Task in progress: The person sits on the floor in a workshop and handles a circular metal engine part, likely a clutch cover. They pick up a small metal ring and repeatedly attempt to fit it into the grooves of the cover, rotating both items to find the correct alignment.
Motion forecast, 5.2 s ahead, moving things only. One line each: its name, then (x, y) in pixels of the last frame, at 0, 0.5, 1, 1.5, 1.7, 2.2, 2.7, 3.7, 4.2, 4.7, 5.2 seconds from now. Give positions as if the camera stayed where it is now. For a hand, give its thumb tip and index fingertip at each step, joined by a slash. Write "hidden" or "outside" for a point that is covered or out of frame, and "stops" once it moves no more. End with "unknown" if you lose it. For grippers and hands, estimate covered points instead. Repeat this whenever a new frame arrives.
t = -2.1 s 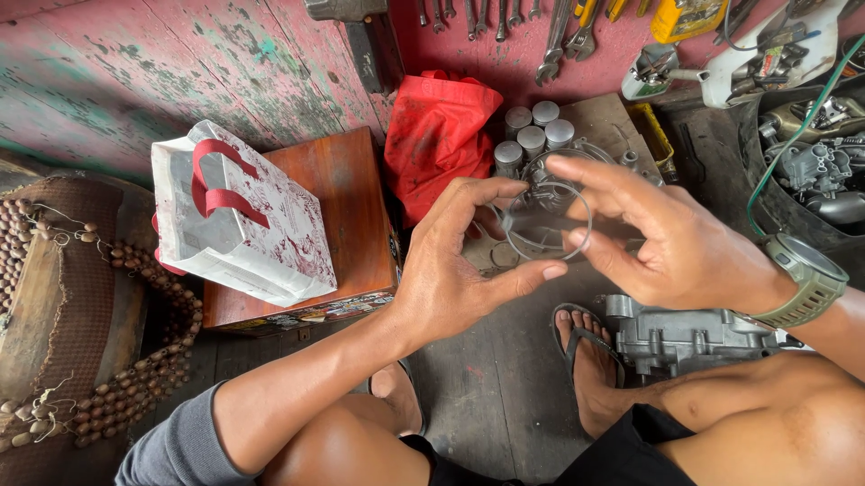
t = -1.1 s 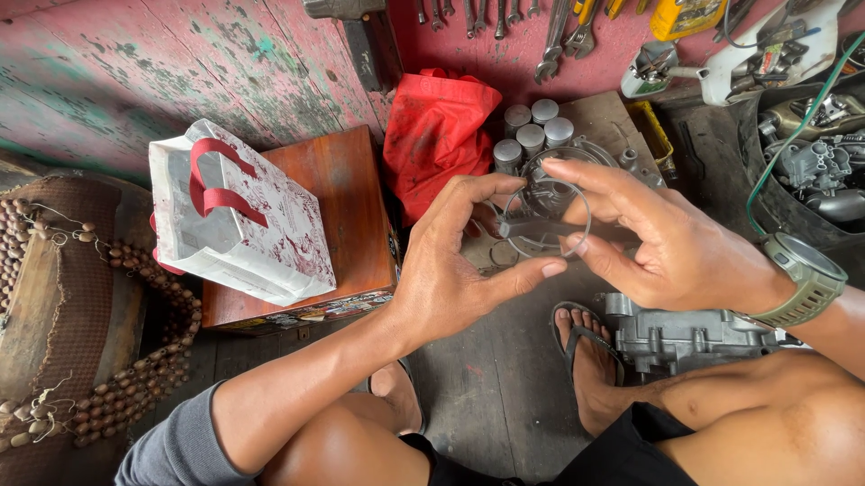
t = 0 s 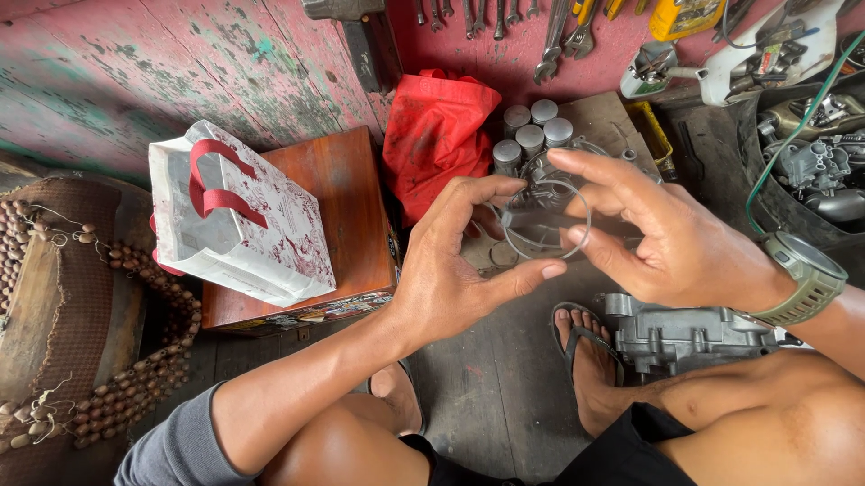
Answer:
thin metal ring: (546, 220) (546, 220) (547, 223) (548, 222) (547, 222) (549, 226) (548, 229) (539, 220) (547, 226) (548, 229) (564, 207)
flat dark metal file: (561, 223) (557, 231) (564, 220) (563, 223) (565, 216) (561, 230) (565, 223) (558, 224) (565, 225) (561, 237) (574, 205)
left hand: (555, 271)/(520, 188) (557, 272)/(522, 189) (558, 273)/(521, 188) (557, 273)/(522, 189) (557, 275)/(523, 186) (557, 277)/(521, 192) (560, 281)/(520, 196) (551, 271)/(510, 187) (557, 278)/(521, 191) (558, 280)/(522, 195) (575, 263)/(537, 173)
right hand: (577, 244)/(557, 150) (578, 247)/(552, 161) (578, 239)/(556, 149) (578, 240)/(552, 156) (581, 235)/(562, 144) (578, 243)/(549, 158) (586, 239)/(558, 151) (582, 244)/(561, 196) (570, 240)/(560, 218) (567, 246)/(556, 229) (585, 222)/(577, 188)

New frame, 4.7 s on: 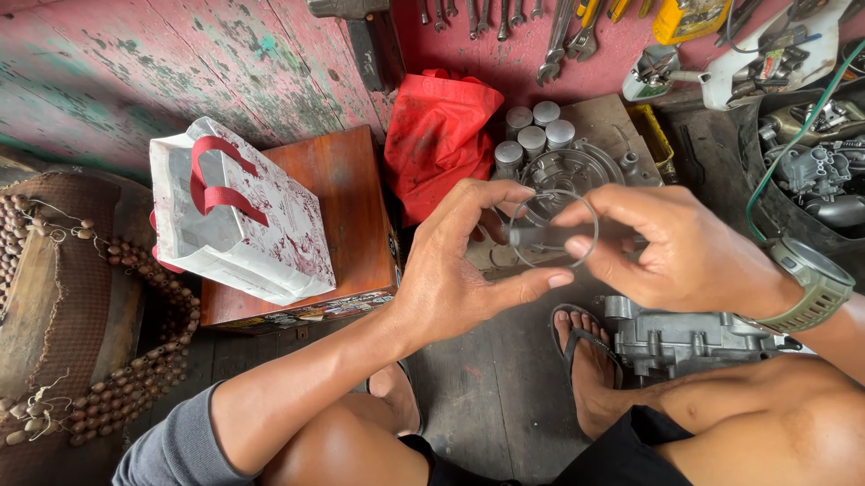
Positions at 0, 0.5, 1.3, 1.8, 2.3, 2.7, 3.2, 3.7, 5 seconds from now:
thin metal ring: (553, 229) (569, 208) (614, 204) (597, 227) (599, 249) (599, 252) (595, 250) stops
flat dark metal file: (565, 238) (579, 206) (613, 195) (610, 211) (608, 244) (612, 234) (609, 239) (605, 242) (606, 250)
left hand: (562, 281)/(527, 195) (580, 264)/(542, 173) (623, 267)/(588, 163) (606, 285)/(572, 195) (608, 305)/(572, 216) (607, 307)/(567, 222) (603, 307)/(566, 221) (601, 314)/(564, 224) (599, 314)/(566, 223)
right hand: (571, 247)/(560, 230) (590, 224)/(581, 189) (630, 210)/(625, 182) (624, 220)/(614, 196) (626, 253)/(618, 225) (628, 241)/(620, 214) (621, 246)/(616, 218) (619, 247)/(612, 222) (620, 253)/(611, 226)

